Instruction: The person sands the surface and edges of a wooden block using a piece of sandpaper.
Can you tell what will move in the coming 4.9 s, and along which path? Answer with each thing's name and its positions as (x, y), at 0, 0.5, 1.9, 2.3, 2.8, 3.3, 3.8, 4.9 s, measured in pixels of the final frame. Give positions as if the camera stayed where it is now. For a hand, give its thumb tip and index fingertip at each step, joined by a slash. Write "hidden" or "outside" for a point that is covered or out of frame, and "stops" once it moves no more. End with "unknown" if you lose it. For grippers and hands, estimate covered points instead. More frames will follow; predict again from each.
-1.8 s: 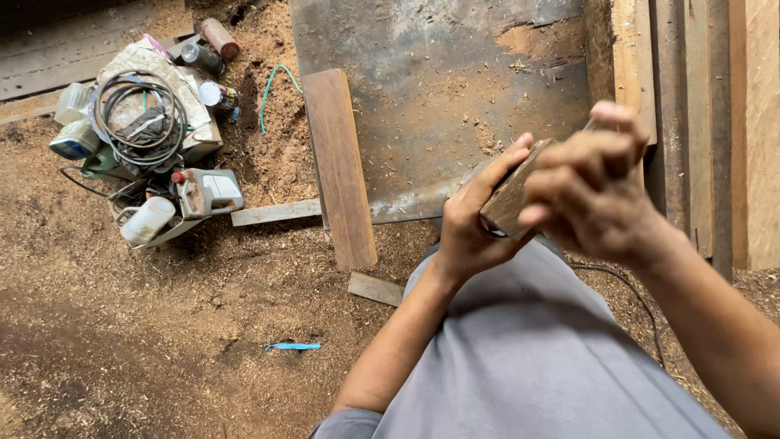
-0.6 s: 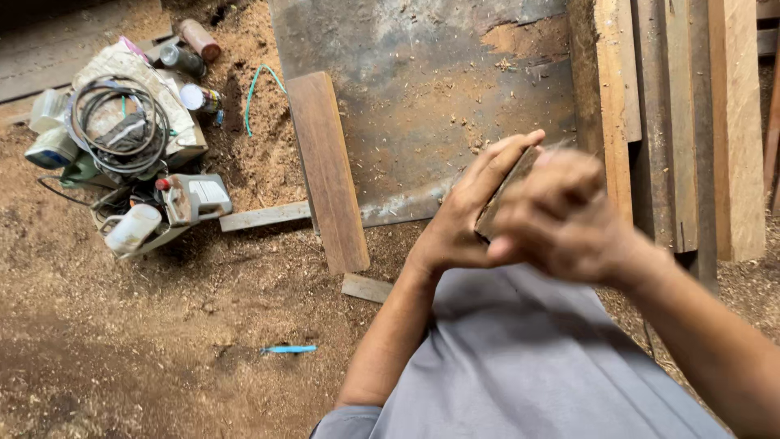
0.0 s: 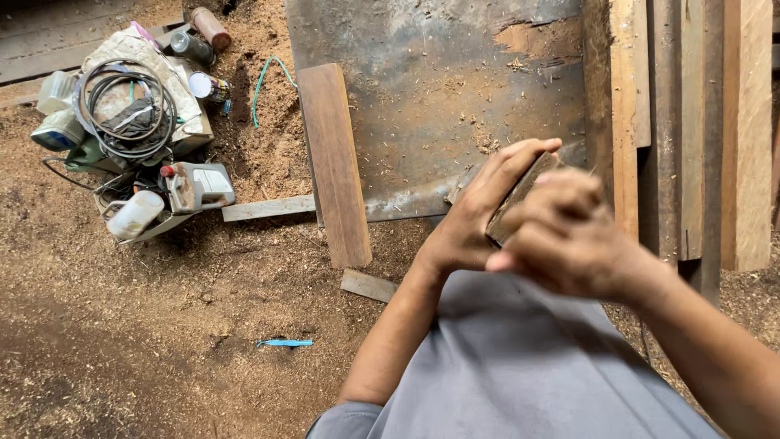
piece of sandpaper: (579, 141) (590, 134) (563, 196) (560, 202) (588, 144) (577, 192) (557, 170) (529, 212)
left hand: (526, 266)/(544, 143) (533, 250)/(542, 146) (542, 249)/(538, 145) (540, 241)/(541, 143) (541, 245)/(541, 146) (546, 261)/(541, 146) (536, 240)/(532, 143) (538, 237)/(540, 150)
right hand: (492, 260)/(517, 240) (500, 240)/(537, 227) (484, 280)/(514, 265) (483, 293)/(511, 278) (499, 242)/(534, 226) (485, 279)/(517, 265) (482, 268)/(507, 246) (469, 295)/(498, 269)

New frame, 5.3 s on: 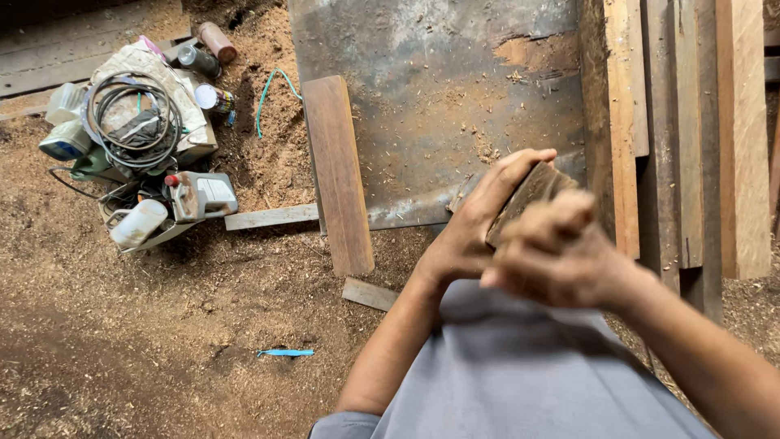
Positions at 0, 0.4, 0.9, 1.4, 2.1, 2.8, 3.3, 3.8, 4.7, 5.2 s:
wooden block: (530, 201) (524, 193) (540, 192) (520, 212) (522, 223) (541, 199) (555, 182) (526, 228) (533, 214) (526, 223)
piece of sandpaper: (549, 181) (577, 141) (519, 205) (544, 177) (577, 137) (579, 157) (581, 172) (608, 125) hidden hidden
left hand: (543, 258)/(537, 156) (544, 239)/(537, 147) (545, 219)/(549, 150) (538, 249)/(545, 154) (549, 257)/(555, 167) (561, 254)/(572, 173) (563, 242)/(576, 174) (553, 255)/(563, 162) (561, 246)/(568, 167) (552, 251)/(560, 157)
right hand: (482, 276)/(509, 255) (490, 248)/(507, 229) (462, 285)/(485, 261) (492, 238)/(512, 211) (485, 241)/(513, 227) (503, 241)/(520, 205) (499, 255)/(514, 235) (505, 217)/(516, 203) (515, 189)/(496, 147) (496, 243)/(471, 202)

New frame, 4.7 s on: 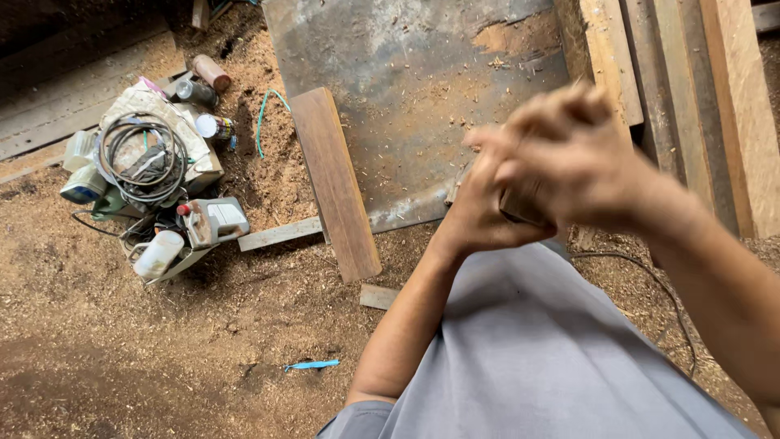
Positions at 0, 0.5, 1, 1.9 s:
wooden block: (522, 205) (516, 214) (511, 223) (533, 185)
piece of sandpaper: hidden hidden (557, 117) (526, 178)
left hand: (554, 234)/(551, 155) (545, 239)/(540, 146) (541, 243)/(537, 166) (539, 226)/(535, 171)
right hand: (496, 182)/(473, 144) (486, 237)/(456, 199) (495, 222)/(479, 200) (474, 262)/(465, 251)

